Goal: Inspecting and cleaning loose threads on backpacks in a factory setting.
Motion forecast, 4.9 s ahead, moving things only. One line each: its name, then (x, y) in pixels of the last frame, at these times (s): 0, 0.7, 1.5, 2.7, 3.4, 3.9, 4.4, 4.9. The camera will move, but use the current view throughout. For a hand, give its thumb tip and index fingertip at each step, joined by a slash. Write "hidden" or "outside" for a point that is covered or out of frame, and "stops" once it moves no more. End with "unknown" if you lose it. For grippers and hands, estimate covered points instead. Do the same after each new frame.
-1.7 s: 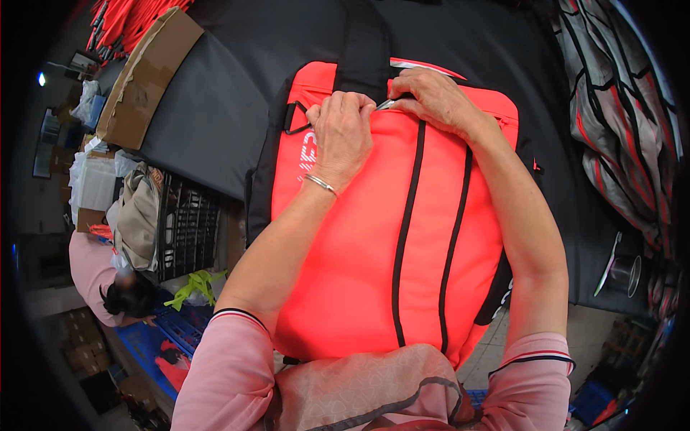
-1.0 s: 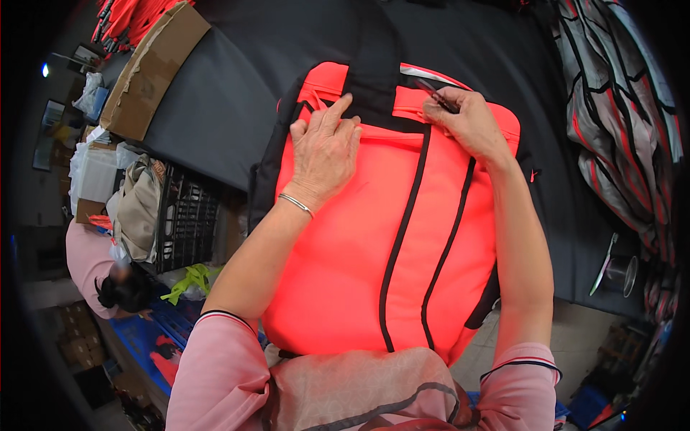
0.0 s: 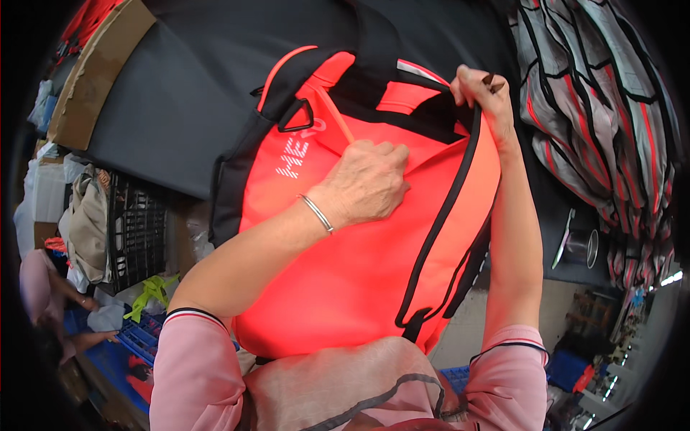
neon orange backpack with black trim: (354, 215) (355, 213) (346, 205) (348, 199) (349, 206) (351, 213) stops
thread snips with orange cord: (491, 83) (505, 95) (489, 96) (481, 95) (388, 128) (389, 124) stops
left hand: (402, 187)/(398, 167) (411, 160)/(410, 128) (323, 140)/(310, 124) (313, 129)/(313, 113) (315, 112)/(315, 103) (303, 97)/(300, 94) (304, 90)/(298, 85) (304, 94)/(303, 88)
right hand: (458, 70)/(466, 103) (485, 72)/(486, 106) (463, 73)/(471, 105) (453, 76)/(460, 112) (372, 122)/(398, 122) (376, 117)/(394, 119) (379, 126)/(391, 122) (384, 123)/(394, 119)

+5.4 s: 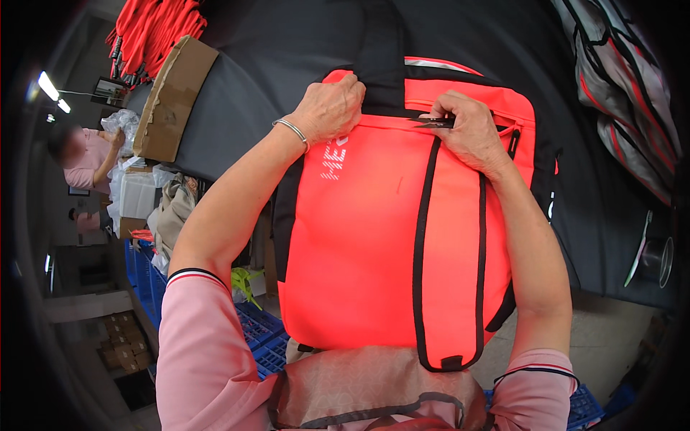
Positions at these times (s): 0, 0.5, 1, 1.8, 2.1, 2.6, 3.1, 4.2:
thread snips with orange cord: (438, 123) (445, 112) (412, 72) (384, 105) (381, 106) (380, 105) (376, 105) (413, 34)
left hand: (355, 106)/(350, 97) (364, 94)/(358, 89) (361, 106)/(356, 103) (362, 106)/(356, 102) (359, 106)/(356, 106) (356, 107)/(352, 105) (356, 106)/(353, 104) (386, 110)/(376, 101)
right hand: (432, 126)/(441, 118) (438, 117)/(448, 112) (390, 83)/(406, 85) (383, 110)/(396, 101) (380, 110)/(392, 102) (379, 110)/(393, 101) (370, 110)/(382, 102) (397, 38)/(422, 38)

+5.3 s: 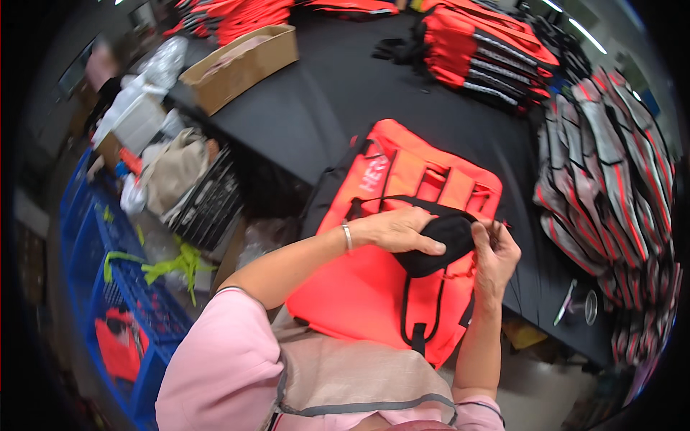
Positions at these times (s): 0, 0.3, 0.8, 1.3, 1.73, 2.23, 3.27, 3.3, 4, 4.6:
neon orange backpack with black trim: (397, 242) (398, 245) (402, 246) (404, 241) (405, 244) (400, 246) (398, 262) (398, 261) (400, 255) (404, 251)
thread snips with orange cord: (496, 232) (481, 245) (444, 252) (423, 274) (424, 276) (446, 277) (352, 350) (352, 349) (415, 281) (424, 260)
left hand: (439, 251)/(434, 239) (426, 275)/(427, 254) (402, 271)/(406, 255) (397, 267)/(407, 258) (398, 268)/(407, 261) (383, 283)/(397, 280) (358, 292)/(359, 287) (357, 292)/(358, 286) (316, 248)/(317, 223) (379, 296)/(390, 290)
right hand: (474, 225)/(475, 224) (462, 236)/(462, 246) (447, 243)/(428, 249) (420, 277)/(427, 276) (424, 276)/(428, 276) (448, 271)/(448, 273) (351, 350)/(342, 339) (352, 348)/(343, 338) (390, 281)/(399, 271) (406, 261)/(406, 271)

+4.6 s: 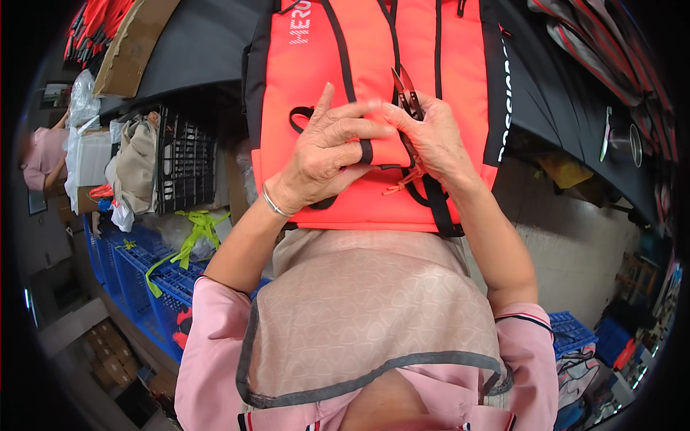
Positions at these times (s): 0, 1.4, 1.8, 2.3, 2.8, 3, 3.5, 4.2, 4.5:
neon orange backpack with black trim: (375, 95) (367, 98) (356, 78) (366, 91) (375, 102) stops
thread snips with orange cord: (409, 97) (404, 161) (416, 153) (425, 151) (420, 159) (417, 159) (414, 157) (421, 140) (419, 140)
left hand: (368, 164)/(375, 151) (367, 154)/(363, 154) (387, 151)/(381, 150) (378, 153)/(373, 149) (375, 155)/(373, 152) (374, 157)/(382, 145) (372, 160)/(380, 144) (387, 165)/(376, 139) (386, 160)/(384, 137)
right hand: (383, 106)/(391, 118) (410, 172)/(418, 148) (422, 161)/(429, 146) (421, 159)/(432, 144) (416, 170)/(428, 152) (415, 168)/(427, 150) (414, 168)/(423, 148) (413, 149)/(417, 136) (414, 144)/(412, 137)

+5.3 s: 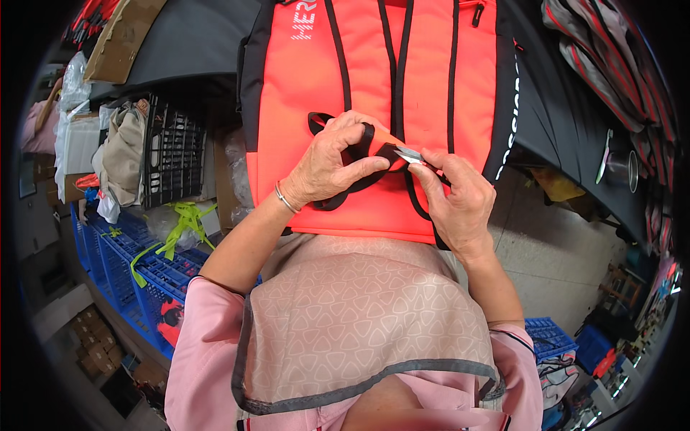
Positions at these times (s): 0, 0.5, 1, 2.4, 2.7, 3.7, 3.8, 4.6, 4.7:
thread snips with orange cord: (418, 161) (433, 154) (418, 157) (385, 169) (415, 165) (530, 150) (555, 151) (514, 148) (515, 142)
left hand: (387, 168)/(384, 145) (387, 168)/(386, 145) (386, 170)/(385, 147) (388, 172)/(383, 142) (392, 170)/(382, 143) (323, 240)/(314, 186) (296, 237)/(299, 182) (284, 43)/(244, 20) (291, 67)/(240, 38)
right hand: (414, 166)/(428, 158) (427, 160)/(428, 150) (418, 162)/(424, 148) (400, 157)/(396, 144) (394, 165)/(396, 160) (516, 127)/(513, 127) (544, 134)/(539, 136) (508, 141)/(502, 146) (506, 127)/(501, 134)

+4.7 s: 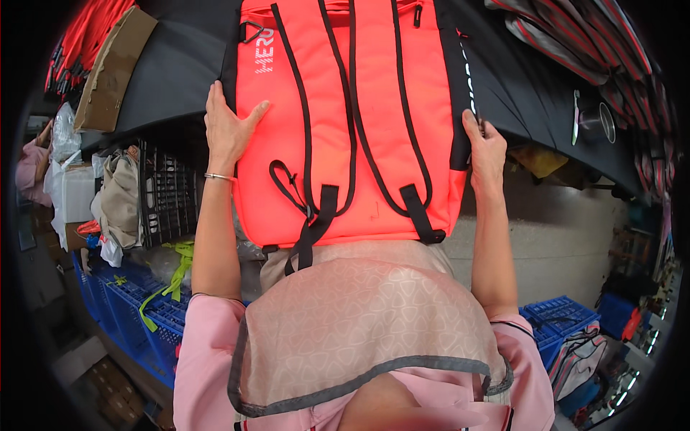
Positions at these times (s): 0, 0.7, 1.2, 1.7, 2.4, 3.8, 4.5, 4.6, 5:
neon orange backpack with black trim: (345, 121) outside (288, 103) (292, 105) (276, 109) (276, 108) (295, 98) (295, 98) (294, 104)
thread snips with orange cord: (481, 126) (563, 36) (395, 144) (502, 50) stops
green and white toothbrush: (576, 117) (576, 117) (576, 117) (576, 117) (577, 105) (612, 147) (554, 62) (507, 31) (391, 18)
left hand: (262, 98)/(213, 78) (117, 36)/(121, 28) (205, 57)/(185, 46) (215, 78)/(197, 55) (209, 85)/(198, 54) (208, 80)/(198, 50) (281, 3)/outside (353, 8)/outside (359, 78)/(353, 46)
right hand: (467, 113)/(465, 122) (529, 8)/(529, 30) (383, 144)/(384, 151) (514, 62)/(524, 53) (573, 127)/(576, 123) (612, 160)/(609, 163) (565, 89)/(556, 91) (525, 60)/(517, 63) (428, 35)/(427, 28)

